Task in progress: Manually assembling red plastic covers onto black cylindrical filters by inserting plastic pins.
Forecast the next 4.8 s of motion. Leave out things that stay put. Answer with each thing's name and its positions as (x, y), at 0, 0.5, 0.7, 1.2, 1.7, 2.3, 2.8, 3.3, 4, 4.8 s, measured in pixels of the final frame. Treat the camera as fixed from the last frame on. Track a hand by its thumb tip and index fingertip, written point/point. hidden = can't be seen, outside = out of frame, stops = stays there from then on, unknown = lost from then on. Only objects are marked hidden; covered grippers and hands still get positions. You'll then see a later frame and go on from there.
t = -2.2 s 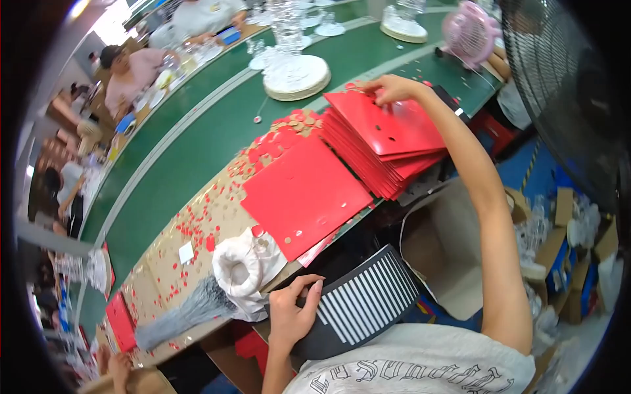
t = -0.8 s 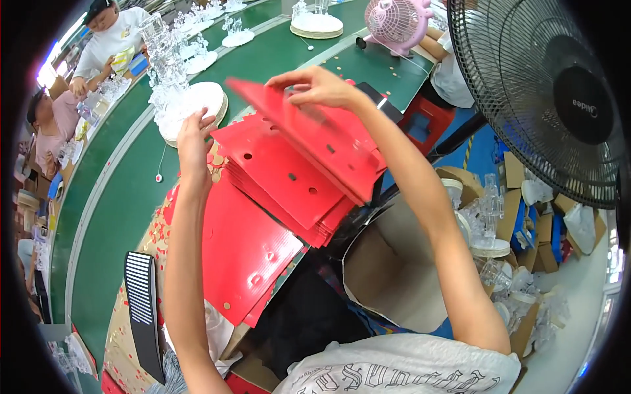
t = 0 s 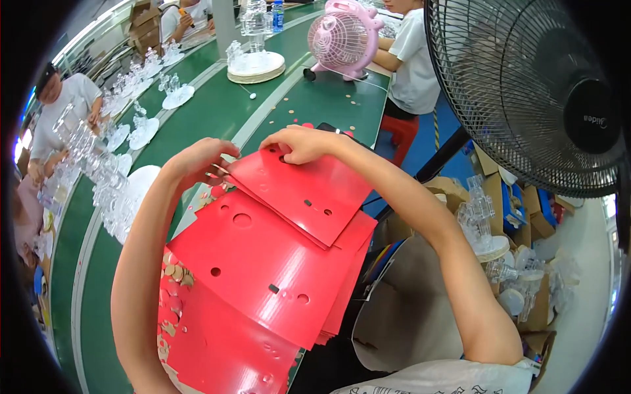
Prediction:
thick stack of red punched cards: (276, 261) (276, 261) (276, 261) (280, 248) (275, 228) (283, 238) (294, 221) (294, 214) (296, 219) (288, 229)
thin bunch of red punched cards: (301, 192) (310, 181) (313, 178) (296, 199) (287, 193) (278, 210) (292, 196) hidden hidden hidden
left hand: (232, 154)/(239, 161) (243, 133)/(246, 128) (245, 130)/(251, 130) (218, 177)/(201, 174) (227, 186)/(203, 181) (238, 261)/(218, 258) (244, 235)/(240, 224) (283, 276)/(191, 198) (181, 257)/(183, 218) (195, 258)/(213, 232)
right hand: (286, 157)/(262, 147) (294, 149)/(258, 139) (289, 149)/(261, 138) (274, 167)/(248, 162) (297, 169)/(319, 163) (297, 195)/(300, 187) (322, 181)/(314, 180) (344, 206)/(332, 159) (348, 216)/(333, 176) (332, 220)/(324, 186)

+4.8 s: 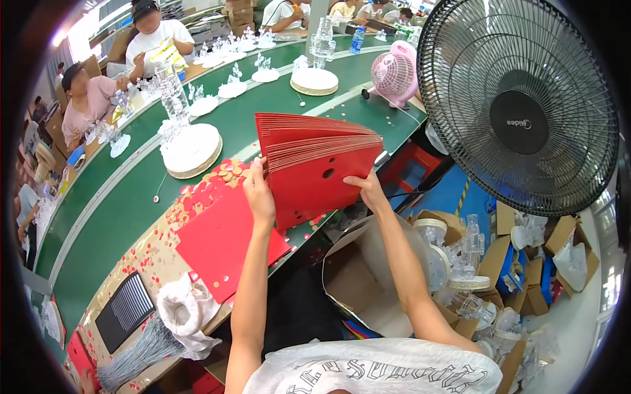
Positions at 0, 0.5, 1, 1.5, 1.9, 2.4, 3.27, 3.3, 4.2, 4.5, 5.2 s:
thick stack of red punched cards: (315, 165) (321, 161) (322, 160) (322, 156) (322, 163) (320, 158) (258, 147) (244, 160) (94, 363) (67, 343) (75, 362)
left hand: (254, 159)/(270, 154) (265, 162)/(266, 157) (264, 163)/(266, 152) (266, 161)/(268, 157) (251, 154)/(252, 147) (252, 140)/(266, 129) (260, 233)/(170, 156) (251, 245)/(150, 181) outside/(118, 383) (69, 352)/(79, 363) unknown
right hand: (344, 179)/(347, 159) (346, 178)/(349, 157) (347, 178)/(349, 156) (348, 175)/(350, 155) (353, 177)/(352, 154) (343, 179)/(345, 154) (346, 143)/(327, 138) (331, 149)/(310, 146) (85, 337)/(89, 329) (64, 322)/(67, 320) (72, 355)/(83, 345)

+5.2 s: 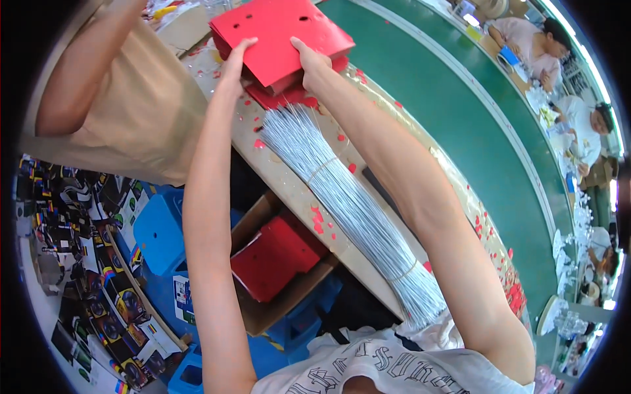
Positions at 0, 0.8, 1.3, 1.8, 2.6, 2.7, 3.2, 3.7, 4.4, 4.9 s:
thick stack of red punched cards: (280, 44) (293, 47) (292, 57) (290, 50) (293, 50) (296, 49) (278, 58) (287, 101) stops
smaller stack of red punched cards: hidden hidden hidden hidden (298, 43) (302, 42) (336, 30) (293, 219) (287, 229) (292, 237)
left hand: (257, 39)/(253, 49) (259, 58)/(224, 72) (246, 115)/(226, 112) (250, 78)/(227, 73) (262, 73)/(235, 53) (260, 68)/(232, 52) (279, 63)/(253, 35) (259, 251)/(262, 230) (276, 229)/(269, 227) (306, 228)/(300, 229)
right hand: (291, 39)/(310, 61) (326, 53)/(332, 60) (327, 61)/(327, 67) (330, 54)/(325, 63) (317, 64)/(320, 61) (320, 65)/(321, 60) (365, 54)/(364, 50) (342, 280)/(345, 248) (316, 382)/(308, 365) (343, 357)/(345, 340)

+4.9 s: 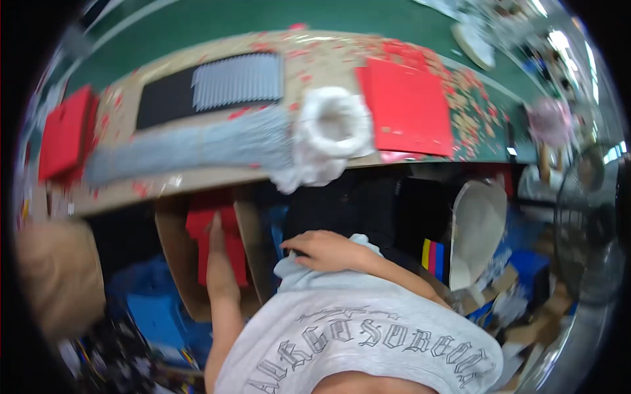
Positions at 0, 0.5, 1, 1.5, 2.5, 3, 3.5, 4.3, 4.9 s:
black sheet with white stripes: (209, 89) (209, 89) (214, 78) (182, 84) (423, 147) (397, 202) (388, 189) (388, 187) (390, 184)
left hand: (209, 199)/(208, 204) (222, 206)/(230, 206) (207, 79)/(211, 44) (156, 77)/(152, 66) (429, 112)/(426, 115) (411, 188)/(409, 178) (393, 174)/(390, 164) stops
right hand: (298, 262)/(284, 245) (373, 141)/(373, 126) (360, 144)/(359, 122) (389, 147)/(390, 136) (418, 162)/(431, 160) (430, 220)/(439, 211) (392, 119)/(393, 118) (401, 114)/(399, 98) (410, 81)/(411, 69)

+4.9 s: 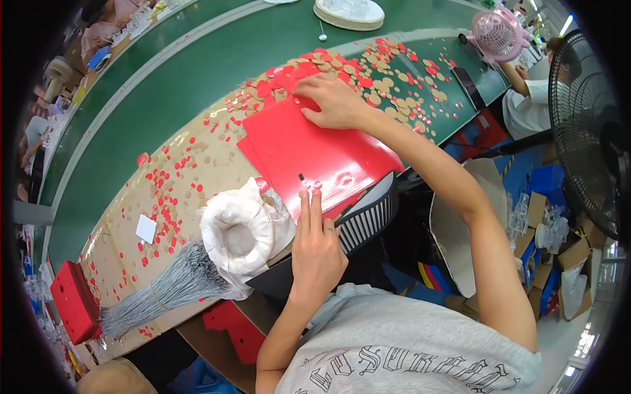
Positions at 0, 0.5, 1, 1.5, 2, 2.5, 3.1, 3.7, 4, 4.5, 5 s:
black sheet with white stripes: (344, 234) (345, 235) (360, 254) (346, 248) (349, 253) (344, 255) (344, 261) (345, 252) (346, 246) stops
glossy red punched card: (317, 150) (316, 139) (411, 94) (418, 116) stops
left hand: (334, 232)/(326, 225) (334, 233)/(329, 226) (333, 268)/(331, 263) (314, 225)/(324, 223) (333, 234)/(336, 231) (324, 231)/(323, 238) (327, 231)/(322, 227) (322, 232)/(320, 224) (320, 230)/(320, 225) (325, 234)/(320, 219) (324, 232)/(320, 225)
right hand: (305, 109)/(299, 93) (306, 92)/(300, 79) (404, 64)/(392, 48) (358, 259)/(340, 253) (364, 276)/(360, 268) (360, 282)/(363, 277) (300, 172)/(302, 169) (309, 140)/(306, 126) (315, 128)/(309, 116) (304, 112)/(292, 92) (297, 98)/(293, 88)

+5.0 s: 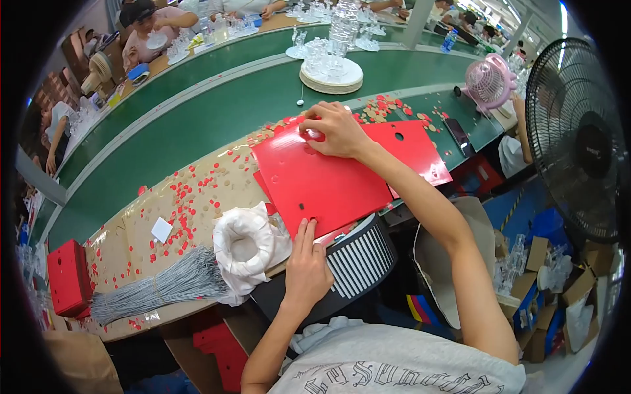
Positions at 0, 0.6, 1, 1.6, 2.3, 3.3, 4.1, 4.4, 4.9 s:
black sheet with white stripes: (337, 271) (350, 276) (355, 273) (325, 271) (330, 279) (336, 274) (338, 271) stops
glossy red punched card: (320, 177) (395, 93) (407, 145) (405, 155) stops
left hand: (320, 255)/(317, 249) (315, 265)/(314, 264) (311, 261)/(313, 263) (305, 237)/(301, 252) (317, 232)/(311, 249) (322, 249)/(319, 247) (318, 253)/(319, 245) (320, 251)/(319, 242) (318, 249)/(316, 240)
right hand: (308, 142)/(305, 133) (407, 59)/(408, 42) (407, 121)/(391, 109) (347, 262)/(331, 253) (349, 293)/(349, 286) (306, 202)/(306, 198) (314, 168)/(308, 161) (316, 162)/(312, 154) (309, 154)/(298, 137)

